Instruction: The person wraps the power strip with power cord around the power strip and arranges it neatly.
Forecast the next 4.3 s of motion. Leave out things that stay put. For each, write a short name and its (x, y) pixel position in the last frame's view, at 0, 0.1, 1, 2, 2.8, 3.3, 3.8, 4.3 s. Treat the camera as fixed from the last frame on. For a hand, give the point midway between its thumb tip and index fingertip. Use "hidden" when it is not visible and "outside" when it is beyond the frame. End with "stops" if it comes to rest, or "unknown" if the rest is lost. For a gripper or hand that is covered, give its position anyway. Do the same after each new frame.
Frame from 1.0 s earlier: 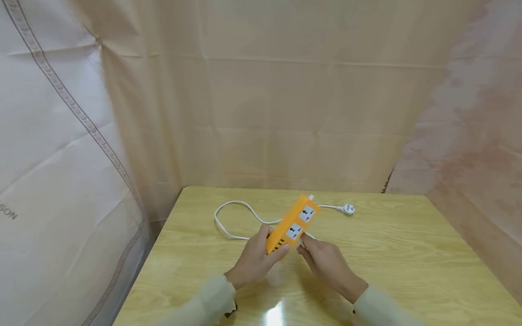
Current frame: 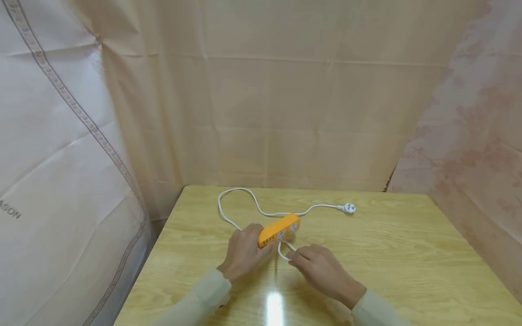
orange power strip with white cord: (279, 231) (282, 241) (280, 259) (302, 281) (302, 268) (302, 266) (297, 244) hidden
left hand: (270, 240) (273, 247) (271, 260) (284, 284) (282, 273) (284, 278) (284, 256) unknown
right hand: (288, 261) (288, 263) (286, 260) (284, 248) (285, 247) (286, 245) (292, 246) unknown

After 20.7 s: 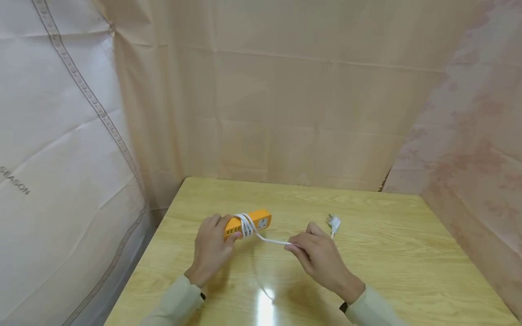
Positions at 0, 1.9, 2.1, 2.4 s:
orange power strip with white cord: hidden (273, 238) (266, 225) (254, 211)

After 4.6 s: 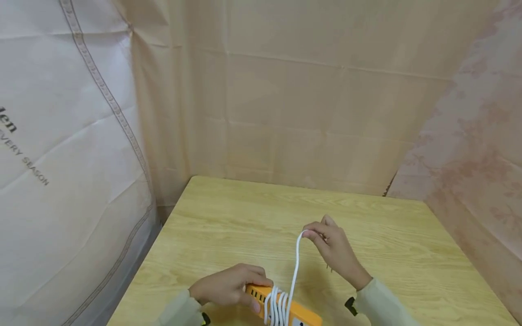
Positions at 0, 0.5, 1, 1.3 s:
orange power strip with white cord: (281, 308) (299, 302) (283, 237) (269, 217)
left hand: (271, 301) (283, 290) (271, 237) (261, 223)

